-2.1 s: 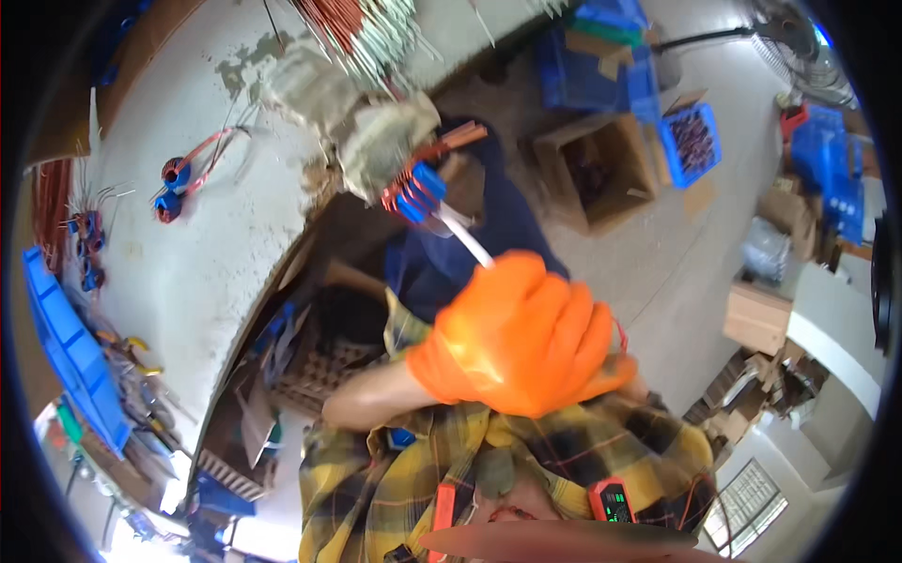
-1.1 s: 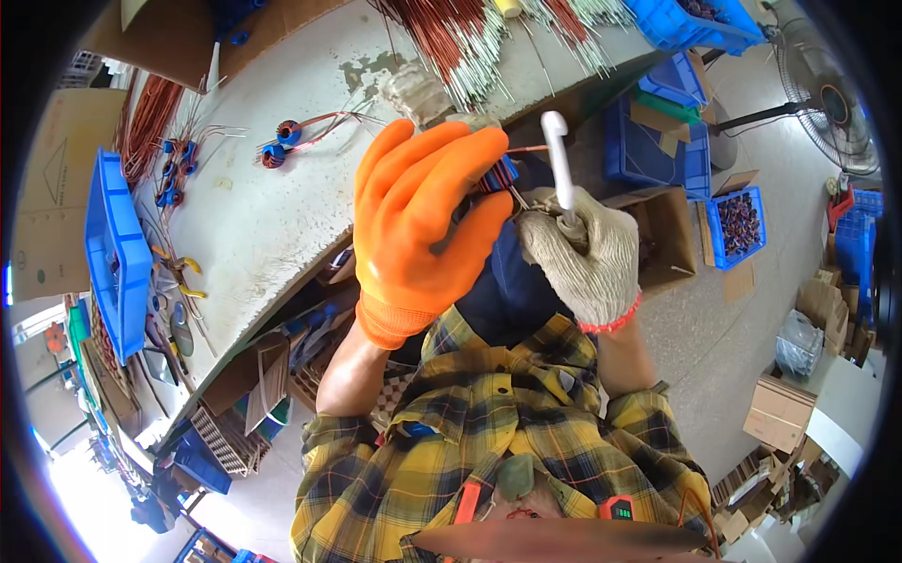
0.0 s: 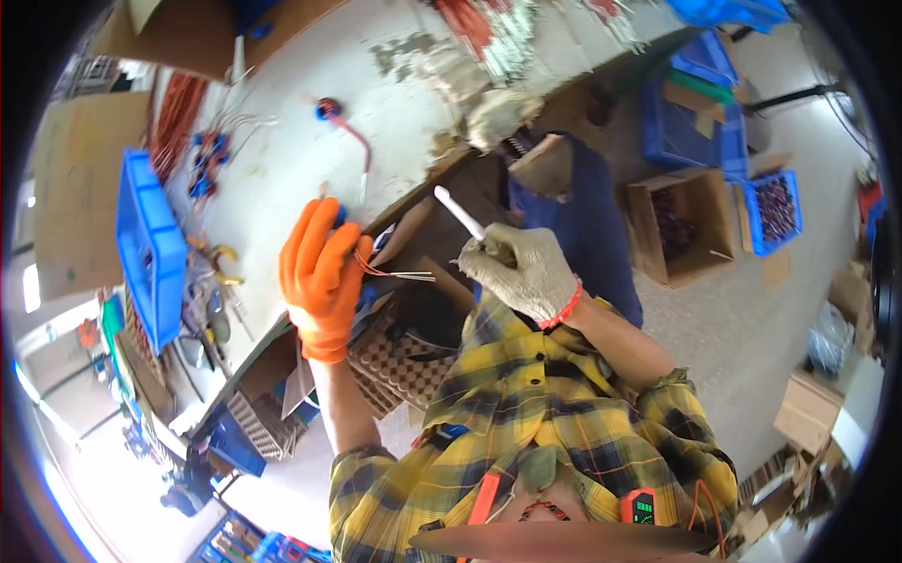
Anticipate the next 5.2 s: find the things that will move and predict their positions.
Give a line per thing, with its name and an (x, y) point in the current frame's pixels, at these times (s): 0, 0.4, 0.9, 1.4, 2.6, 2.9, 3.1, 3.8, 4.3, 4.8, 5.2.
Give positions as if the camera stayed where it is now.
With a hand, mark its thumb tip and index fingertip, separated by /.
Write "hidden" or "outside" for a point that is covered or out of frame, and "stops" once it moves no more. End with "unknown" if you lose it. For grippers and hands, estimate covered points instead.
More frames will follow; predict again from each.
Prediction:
white hook tool with yellow handle: (465, 218) (475, 148) (640, 121) (606, 135) (592, 194) (546, 163) (538, 171) (588, 201) (537, 174) (577, 213) (557, 196)
blue ring coil with copper wire: (337, 217) (413, 216) (513, 136) (492, 143) (520, 145) (517, 143) (515, 142) (521, 146) (515, 145) (517, 148) (506, 142)
left hand: (362, 243)/(347, 227) (349, 245)/(363, 204) (490, 182)/(477, 149) (474, 183)/(470, 164) (472, 192)/(423, 156) (482, 57)/(493, 40) (488, 50)/(484, 31) (461, 197)/(424, 154) (494, 58)/(490, 36) (459, 137)/(462, 110) (445, 46)/(452, 35)
right hand: (459, 262)/(472, 257) (458, 226)/(470, 217) (586, 159)/(578, 156) (540, 191)/(547, 168) (602, 249)/(595, 259) (580, 225)/(605, 226) (556, 230)/(575, 233) (613, 259)/(615, 256) (562, 224)/(579, 226) (608, 263)/(614, 256) (579, 243)/(594, 249)

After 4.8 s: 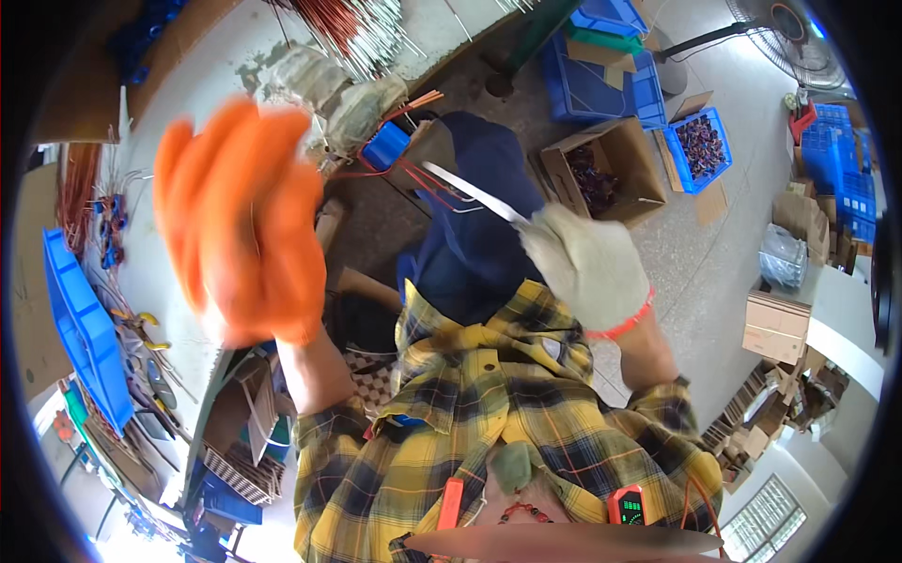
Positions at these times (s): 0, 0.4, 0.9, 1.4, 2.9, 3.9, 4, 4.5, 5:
white hook tool with yellow handle: (482, 197) (456, 184) (418, 195) (535, 203) (447, 207) (420, 186) (429, 194) (473, 212) (537, 237)
left hand: (318, 150)/(311, 119) (293, 50)/(305, 35) (322, 76)/(328, 57) (417, 190)/(465, 177) (582, 311)/(571, 267) (552, 302)/(558, 237) (584, 311)/(569, 254) (608, 304)/(590, 262) (632, 332)/(607, 313)
right hand: (527, 243)/(532, 234) (489, 230)/(509, 232) (468, 282)/(467, 269) (560, 256)/(561, 273) (530, 297)/(517, 290) (485, 270)/(446, 258) (498, 286)/(463, 275) (495, 281)/(487, 280) (534, 295)/(535, 311)

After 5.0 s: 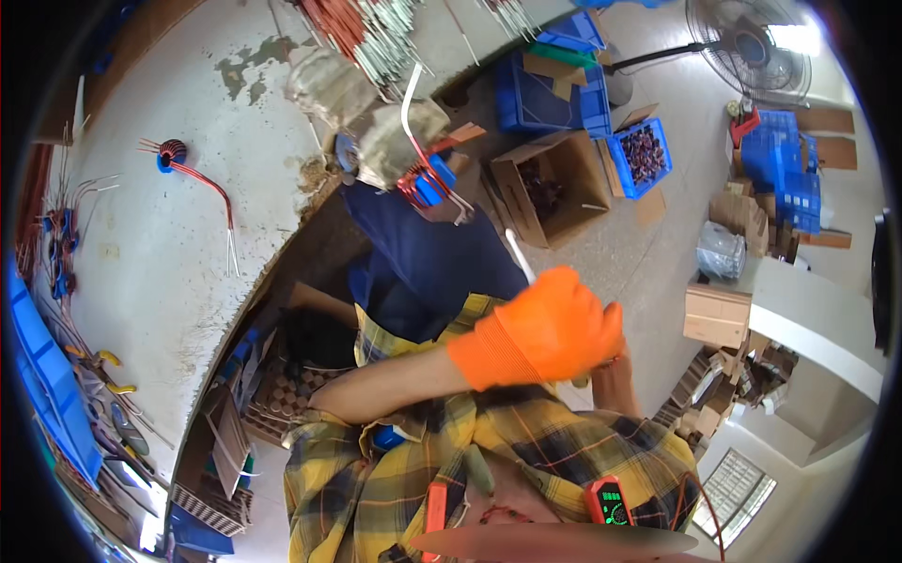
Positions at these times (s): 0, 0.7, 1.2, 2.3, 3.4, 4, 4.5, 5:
white hook tool with yellow handle: (520, 258) (409, 203) (403, 198) (425, 231) (565, 143) outside (591, 116) (538, 184)
blue ring coil with copper wire: (430, 180) (430, 180) (430, 180) (430, 180) (470, 178) hidden hidden hidden
bunch of blue ring coils: hidden hidden hidden hidden hidden (58, 241) (90, 213) (144, 177)
left hand: (607, 338)/(587, 323) (393, 77)/(402, 62) (379, 68)/(362, 26) (388, 252)/(371, 172) (460, 222)/(476, 161) (86, 225)/(65, 218) (182, 172)/(142, 153) (91, 263)/(75, 259)
right hand: (522, 312)/(519, 326) (447, 234)/(433, 264) (442, 204)/(436, 241) (473, 262)/(473, 270) (480, 207)/(475, 201) outside (526, 164)/(513, 163) (480, 239)/(471, 236)

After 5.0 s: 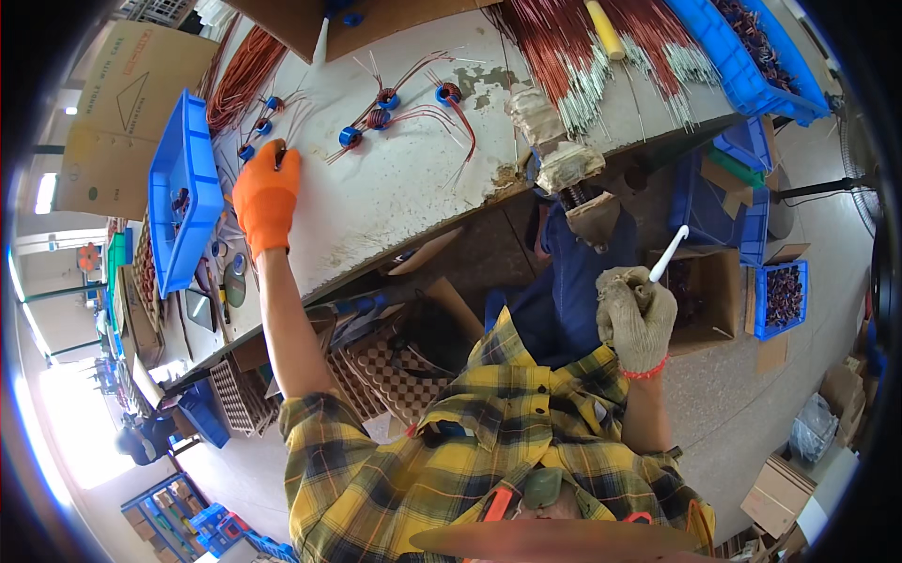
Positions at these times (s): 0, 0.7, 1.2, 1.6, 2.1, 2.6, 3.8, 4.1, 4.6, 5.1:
white hook tool with yellow handle: (667, 256) (523, 229) (492, 324) (599, 215) (562, 151) (621, 138) (621, 205) (603, 195) (612, 198) (593, 219)
blue ring coil with copper wire: hidden (368, 190) (515, 248) (523, 269) (544, 234) (553, 211) (556, 184) (564, 186) stops
left hand: (290, 154)/(275, 144) (340, 215)/(359, 129) (483, 270)/(498, 177) (496, 264)/(510, 248) (506, 254)/(501, 190) (500, 227)/(500, 181) (539, 242)/(506, 172) (514, 258)/(522, 228) (485, 185)/(475, 152) (531, 105)/(542, 88)
right hand: (607, 284)/(601, 281) (493, 285)/(505, 274) (537, 284)/(538, 270) (550, 290)/(568, 265) (569, 237)/(596, 224) (600, 204)/(590, 178) (579, 243)/(591, 212) (577, 240)/(570, 241) (593, 245)/(574, 244) (609, 280)/(627, 285)

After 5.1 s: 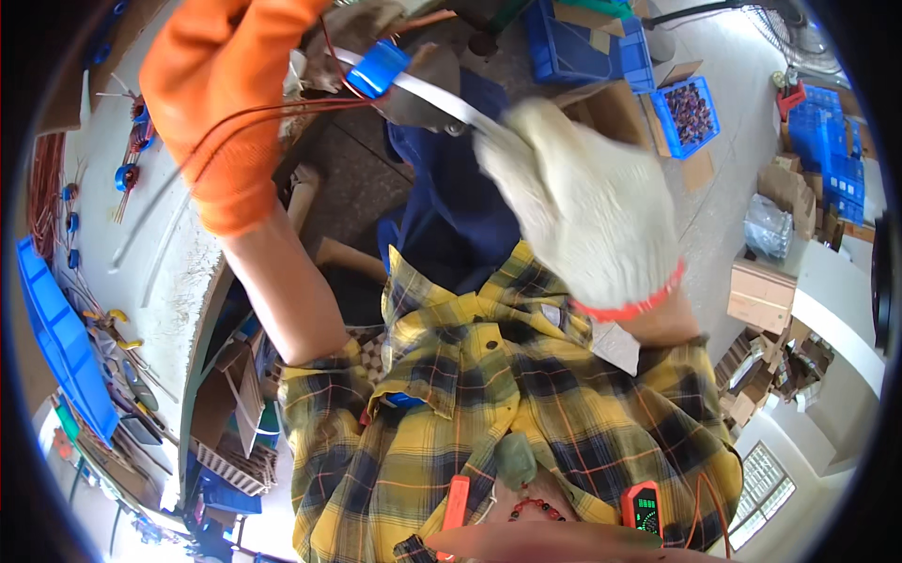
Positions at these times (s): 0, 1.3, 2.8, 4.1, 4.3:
white hook tool with yellow handle: (437, 97) (496, 165) (486, 130) (419, 94) (419, 107)
left hand: outside (282, 139)/(280, 136) (279, 115)/(194, 88) outside outside
right hand: (495, 166)/(523, 162) (529, 220)/(529, 212) (530, 192)/(528, 182) (471, 162)/(486, 150) (468, 179)/(471, 169)

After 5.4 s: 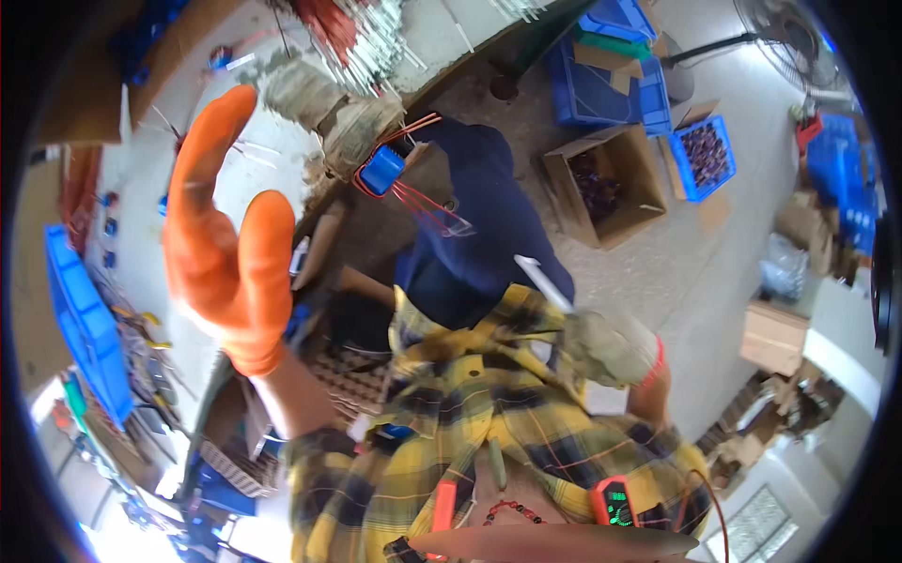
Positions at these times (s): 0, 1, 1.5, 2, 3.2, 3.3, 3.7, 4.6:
white hook tool with yellow handle: (545, 284) (521, 77) (418, 187) (406, 202) (418, 197) (422, 201) (434, 215) (410, 198)
left hand: (290, 182)/(242, 88) (382, 144)/(385, 73) (337, 75)/(356, 60) (557, 289)/(540, 227) (388, 159)/(356, 98) (509, 277)/(497, 223) (561, 282)/(559, 247) (327, 90)/(326, 67)
right hand: (552, 296)/(550, 302) (517, 170)/(510, 184) (444, 241)/(439, 228) (460, 271)/(449, 271) (503, 215)/(441, 226) (506, 242)/(447, 234) (488, 275)/(473, 264) (451, 259)/(440, 273)

